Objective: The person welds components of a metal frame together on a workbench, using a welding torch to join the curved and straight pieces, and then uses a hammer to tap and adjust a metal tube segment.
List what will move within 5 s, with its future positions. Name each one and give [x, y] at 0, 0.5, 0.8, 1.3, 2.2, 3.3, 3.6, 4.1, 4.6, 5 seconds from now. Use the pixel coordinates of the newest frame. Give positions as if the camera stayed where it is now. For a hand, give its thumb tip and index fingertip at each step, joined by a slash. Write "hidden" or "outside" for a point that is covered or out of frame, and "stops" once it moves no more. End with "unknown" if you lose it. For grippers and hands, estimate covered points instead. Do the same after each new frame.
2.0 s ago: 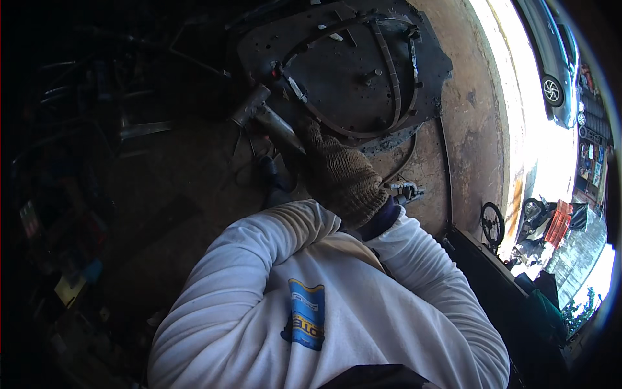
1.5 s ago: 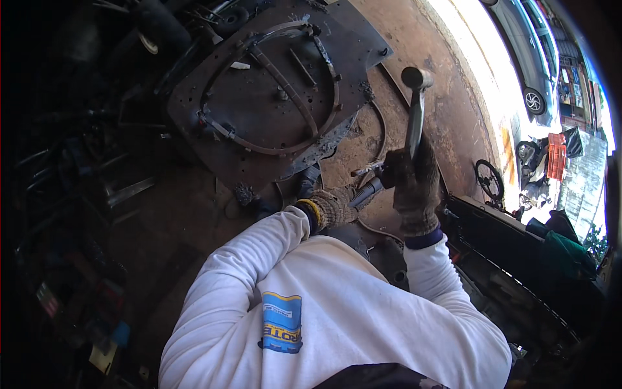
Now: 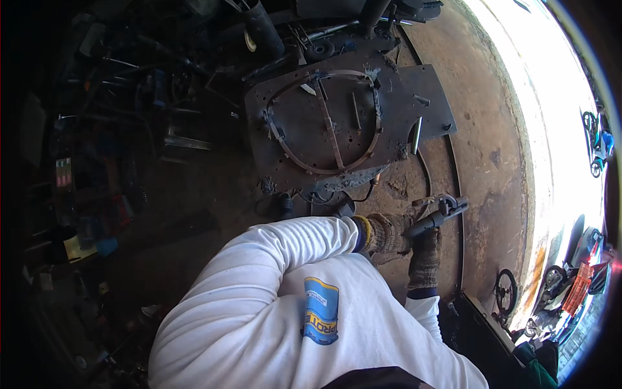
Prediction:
welding electrode holder with rod and cable: [434, 218] [445, 227] [427, 240] [401, 264] [393, 267] [381, 259] stops
left hand: [409, 249]/[409, 235] [349, 234]/[362, 227] [228, 101]/[232, 94] [248, 85]/[251, 79] [253, 117]/[262, 105] [253, 137]/[257, 117] [252, 134]/[261, 114] [255, 132]/[261, 108] [257, 135]/[264, 107] [259, 139]/[263, 112]
right hand: [427, 232]/[429, 225] [427, 228]/[426, 226] [409, 238]/[408, 239] [377, 261]/[382, 262] [367, 264]/[378, 264] [350, 261]/[365, 262] stops

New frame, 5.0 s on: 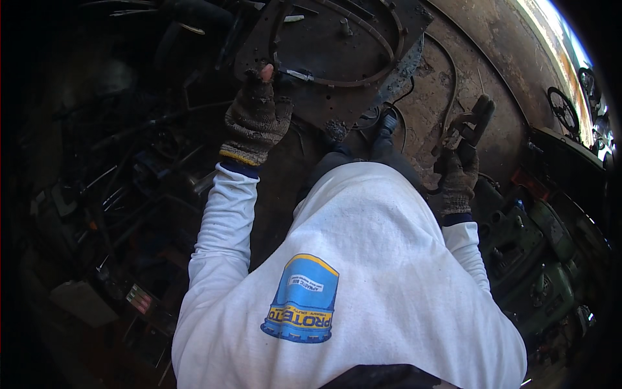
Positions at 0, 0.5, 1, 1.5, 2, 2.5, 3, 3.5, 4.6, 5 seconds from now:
welding electrode holder with rod and cable: [472, 127] [479, 137] [478, 146] [478, 184] [455, 181] [438, 182] [438, 177] [437, 170] [488, 125] [485, 103]
left hand: [285, 99]/[271, 65] [273, 98]/[268, 63] [281, 97]/[274, 61] [276, 99]/[269, 61] [272, 96]/[273, 61] [271, 96]/[274, 61] [253, 93]/[245, 60] [262, 98]/[259, 65] [259, 125]/[241, 112] [296, 166]/[290, 160]
right hand: [448, 148]/[458, 141] [455, 157]/[466, 148] [452, 170]/[465, 158] [464, 204]/[472, 171] [451, 202]/[457, 163] [443, 202]/[442, 166] [438, 202]/[441, 164] [437, 201]/[441, 159] [469, 152]/[474, 135] [475, 113]/[477, 103]

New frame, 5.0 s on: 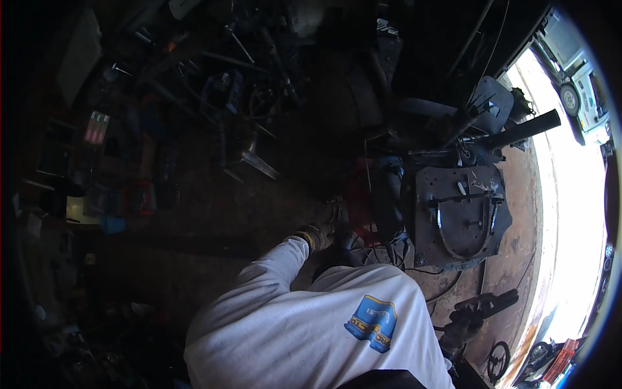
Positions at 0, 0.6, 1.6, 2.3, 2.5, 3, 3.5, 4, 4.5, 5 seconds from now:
welding electrode holder with rod and cable: [481, 309] [493, 296] [561, 209] [572, 231] [597, 214] [576, 113] [559, 102] [561, 94] hidden hidden
left hand: [333, 237]/[332, 229] [310, 230]/[303, 228] [349, 260]/[338, 264] [341, 272]/[333, 275] [327, 277]/[321, 281] [326, 309]/[321, 306] [293, 326]/[307, 321] [326, 320]/[328, 311] [354, 329]/[355, 325] [350, 333]/[348, 329]
right hand: [473, 310]/[477, 307] [477, 302]/[481, 302] [550, 218]/[552, 213] [561, 237]/[563, 234] [585, 213]/[584, 214] [570, 119]/[567, 115] [549, 115]/[547, 106] [560, 100]/[576, 95] [533, 29]/[528, 15] [530, 19]/[523, 27]

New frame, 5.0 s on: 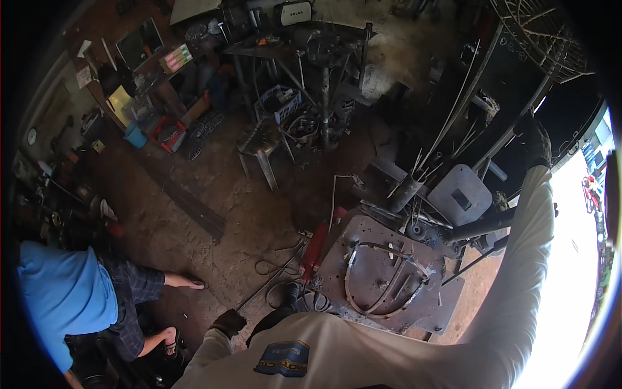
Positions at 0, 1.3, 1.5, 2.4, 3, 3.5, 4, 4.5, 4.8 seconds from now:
metal hammer with steel tube handle: [432, 319] [432, 319] [432, 319] [432, 319] [432, 319] [436, 303] [436, 302] [446, 338] [350, 312]
left hand: [238, 331]/[239, 327] [252, 324]/[254, 318] [245, 318]/[243, 317] [254, 291]/[253, 285] [334, 235]/[342, 231] [259, 267]/[259, 260] [218, 307]/[218, 298] [282, 286]/[285, 274] [321, 280]/[336, 274]
right hand: [530, 114]/[523, 126] [518, 221]/[537, 202] [487, 286]/[506, 268] [424, 317]/[439, 308] [400, 347]/[410, 343] [406, 314]/[403, 319] [412, 305]/[412, 310] [421, 347]/[432, 344] [363, 342]/[383, 319]

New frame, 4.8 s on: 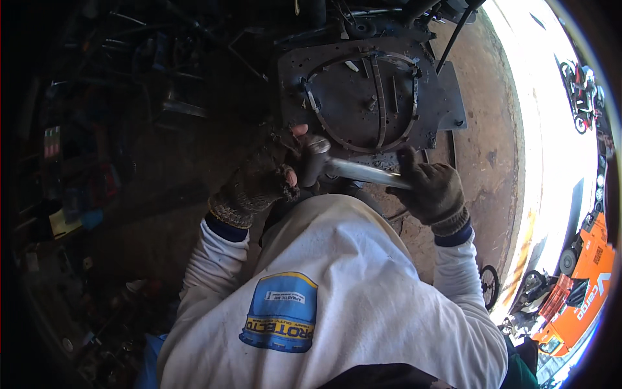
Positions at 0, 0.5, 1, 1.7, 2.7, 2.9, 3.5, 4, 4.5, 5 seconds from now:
metal hammer with steel tube handle: [355, 171] [237, 124] [244, 111] [247, 109] [249, 111] [249, 112] [248, 108] [248, 108] [248, 109] [249, 115]
left hand: [290, 158]/[304, 136] [195, 141]/[198, 137] [200, 120]/[202, 119] [207, 117]/[207, 114] [209, 120]/[211, 119] [208, 121]/[208, 120] [205, 113]/[208, 115] [205, 111]/[208, 113] [201, 112]/[205, 114] [203, 125]/[205, 124]
right hand: [401, 188]/[402, 147] [394, 166]/[421, 132] [414, 174]/[429, 146] [420, 171]/[429, 149] [448, 141]/[458, 123] [458, 131]/[467, 113] [456, 142]/[464, 126] [456, 144]/[466, 126] [477, 105]/[480, 92] [490, 52]/[488, 42]

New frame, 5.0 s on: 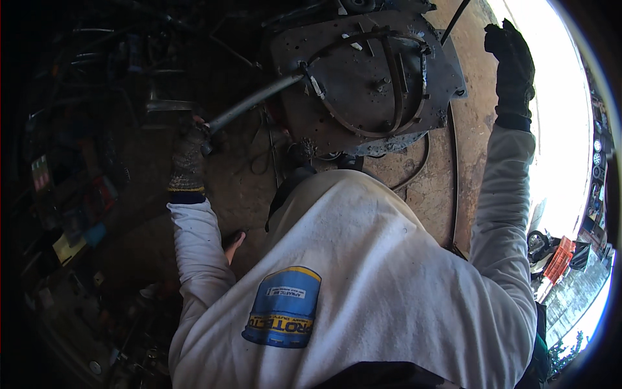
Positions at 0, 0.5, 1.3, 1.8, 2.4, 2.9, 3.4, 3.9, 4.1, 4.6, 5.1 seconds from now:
welding electrode holder with rod and cable: hidden hidden hidden hidden [491, 244] [444, 237] [406, 236] [364, 215] [360, 209] [356, 198] [352, 196]
left hand: [196, 123]/[198, 122] [195, 124]/[197, 121] [199, 125]/[201, 124] [208, 121]/[206, 119] [209, 112]/[211, 109] [204, 113]/[207, 114] [209, 116]/[209, 114] [211, 114]/[211, 114] [210, 116]/[211, 113] [206, 114]/[210, 110] [208, 114]/[209, 109]
right hand: [503, 35]/[499, 23] [505, 22]/[502, 13] outside unknown

